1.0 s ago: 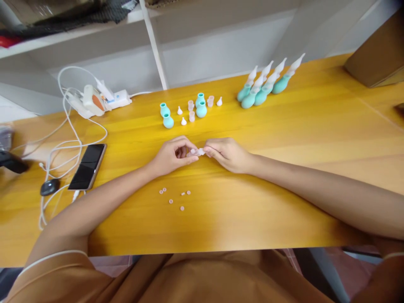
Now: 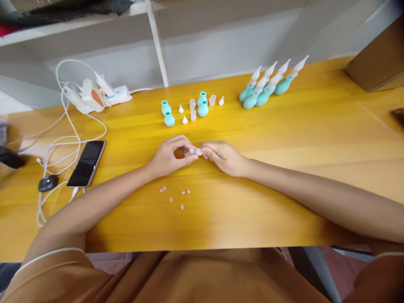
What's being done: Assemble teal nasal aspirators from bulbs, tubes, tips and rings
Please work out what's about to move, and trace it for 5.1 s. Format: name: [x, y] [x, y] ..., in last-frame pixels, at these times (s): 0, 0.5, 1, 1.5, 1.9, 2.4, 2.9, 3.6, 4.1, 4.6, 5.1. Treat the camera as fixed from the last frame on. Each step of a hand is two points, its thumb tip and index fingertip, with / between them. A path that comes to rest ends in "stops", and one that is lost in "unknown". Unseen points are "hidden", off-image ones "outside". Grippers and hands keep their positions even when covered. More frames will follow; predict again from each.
clear plastic tube: [193, 151] [194, 152] [204, 114] [197, 105] [195, 127] [202, 124] [201, 131] [196, 139] [199, 151] [200, 153] [200, 156]
white pointed tip: [199, 151] [200, 152] [214, 114] [206, 106] [206, 131] [211, 130] [211, 131] [204, 142] [207, 151] [207, 154] [208, 157]
teal bulb: [203, 109] [203, 109] [203, 109] [205, 113] [203, 153] [198, 150] [186, 142] [182, 143] [186, 151] [187, 152] [189, 157]
left hand: [198, 157]/[195, 154] [199, 157]/[196, 154] [182, 142]/[187, 134] [185, 146]/[190, 139] [200, 160]/[195, 146] [191, 155]/[191, 150] [186, 149]/[186, 137] [193, 146]/[190, 137] [198, 153]/[197, 149] [199, 156]/[197, 150] [200, 162]/[193, 155]
right hand: [200, 149]/[208, 159] [201, 152]/[210, 158] [221, 110]/[221, 127] [209, 102]/[212, 115] [210, 127]/[210, 146] [220, 126]/[212, 145] [216, 126]/[219, 143] [202, 147]/[212, 149] [199, 162]/[208, 156] [199, 161]/[212, 158] [200, 165]/[211, 160]

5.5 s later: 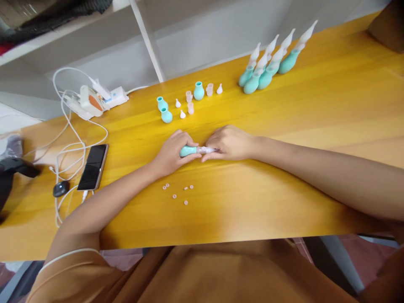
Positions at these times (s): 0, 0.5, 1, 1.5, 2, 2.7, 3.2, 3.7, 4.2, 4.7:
clear plastic tube: [201, 150] [199, 152] [199, 150] [197, 143] [199, 149] [227, 113] [315, 45] [292, 59] [290, 60] [288, 61]
white pointed tip: [209, 150] [207, 153] [207, 149] [205, 144] [206, 148] [232, 106] [317, 38] [295, 51] [293, 52] [304, 35]
teal bulb: [187, 151] [189, 153] [187, 151] [183, 145] [187, 150] [220, 124] [305, 56] [283, 73] [281, 72] [277, 75]
left hand: [203, 156]/[194, 149] [201, 158]/[193, 152] [204, 159]/[194, 151] [203, 146]/[190, 144] [203, 155]/[193, 149] [194, 150]/[194, 128] [195, 153]/[200, 137] [196, 155]/[202, 141] stops
right hand: [201, 162]/[212, 155] [201, 165]/[211, 155] [204, 159]/[209, 156] [199, 151]/[206, 153] [200, 157]/[209, 154] [218, 104]/[227, 118] [315, 42]/[360, 36] [296, 42]/[334, 52] [289, 40]/[327, 55] outside

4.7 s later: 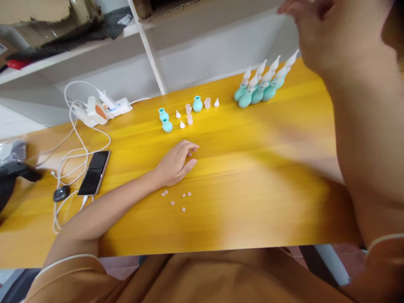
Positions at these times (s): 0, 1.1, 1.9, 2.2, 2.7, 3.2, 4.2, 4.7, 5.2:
white pointed tip: [182, 125] [195, 149] [193, 153] [191, 156] [191, 151] [192, 154] [192, 152] [201, 146] [201, 146]
small pale ring: [184, 195] hidden hidden hidden [187, 152] hidden hidden hidden hidden
left hand: [195, 161]/[199, 149] [189, 197]/[189, 194] [190, 161]/[185, 157] [193, 158]/[187, 152] [193, 156]/[186, 150] [194, 160]/[186, 152] [188, 153]/[185, 148] [174, 145]/[177, 145] [179, 193]/[184, 191]
right hand: [282, 5]/[275, 6] [197, 150]/[197, 149] [193, 143]/[203, 152] [188, 144]/[201, 159] [190, 141]/[201, 155] [191, 143]/[201, 156] [190, 144]/[198, 158] [200, 126]/[202, 128] [195, 125]/[190, 120]

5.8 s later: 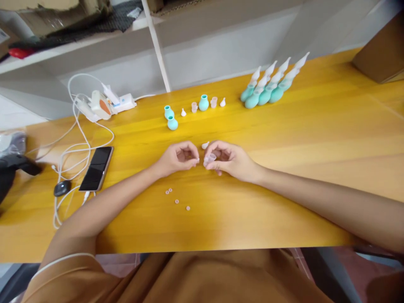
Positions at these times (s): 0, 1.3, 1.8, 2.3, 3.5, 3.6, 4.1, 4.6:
clear plastic tube: [210, 158] [216, 160] [213, 162] [213, 163] [214, 163] stops
small pale ring: [198, 161] [203, 164] [203, 165] [203, 166] [204, 166] stops
left hand: [201, 165]/[195, 160] [205, 165]/[192, 160] [205, 167]/[190, 162] [206, 170]/[194, 164] [206, 169]/[198, 162] [206, 170]/[198, 163] [205, 172]/[198, 165] [204, 173]/[198, 165]
right hand: [204, 171]/[208, 158] [205, 171]/[210, 160] [205, 175]/[208, 162] [204, 176]/[207, 164] [204, 177]/[207, 166] [204, 178]/[207, 166] [204, 179]/[206, 169] [205, 180]/[206, 170]

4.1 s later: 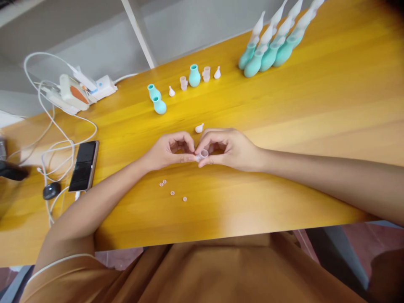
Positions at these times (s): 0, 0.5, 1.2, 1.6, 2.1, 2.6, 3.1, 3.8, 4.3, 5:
white pointed tip: [199, 128] [199, 128] [199, 128] [199, 128] [199, 128] [198, 129] [202, 134] [202, 141] [200, 144] [200, 147]
clear plastic tube: [202, 155] [202, 156] [203, 154] [203, 153] [200, 154] [187, 136] [191, 138] [193, 143] [193, 146] [193, 147]
left hand: [199, 161]/[191, 153] [197, 163]/[191, 154] [199, 161]/[190, 153] [199, 158]/[190, 153] [200, 165]/[193, 152] [193, 143]/[184, 137] [193, 148]/[187, 140] [197, 150]/[189, 144] [198, 153]/[191, 147] [197, 155]/[189, 151]
right hand: [197, 169]/[199, 157] [198, 171]/[200, 158] [197, 169]/[200, 156] [197, 169]/[199, 155] [197, 168]/[197, 151] [203, 132]/[195, 129] [203, 141]/[201, 134] [205, 146]/[201, 140] [206, 148]/[202, 146] [205, 151]/[202, 151]

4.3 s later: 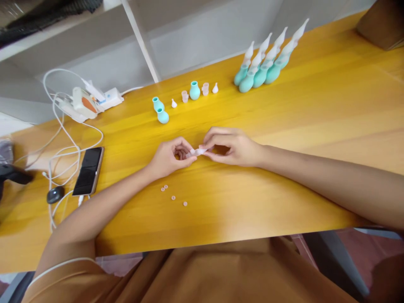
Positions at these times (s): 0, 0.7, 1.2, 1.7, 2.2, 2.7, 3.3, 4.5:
white pointed tip: [201, 151] [200, 154] [199, 157] [199, 149] [199, 148] [204, 144] [204, 141] [203, 146]
clear plastic tube: [194, 153] [194, 154] [193, 156] [190, 151] [190, 151] [194, 147] stops
teal bulb: [163, 116] [163, 116] [163, 116] [163, 116] [163, 116] [163, 116] [163, 118] [180, 151]
left hand: [198, 160]/[192, 154] [197, 161]/[190, 157] [196, 164]/[189, 158] [197, 155]/[189, 152] [197, 157]/[191, 149] [162, 130]/[163, 127] [163, 131]/[166, 115] [194, 156]/[188, 148]
right hand: [206, 155]/[202, 153] [205, 158]/[202, 157] [205, 161]/[204, 161] [208, 145]/[206, 148] [200, 148]/[212, 155] [204, 138]/[220, 151] [205, 135]/[222, 149] [202, 142]/[216, 153]

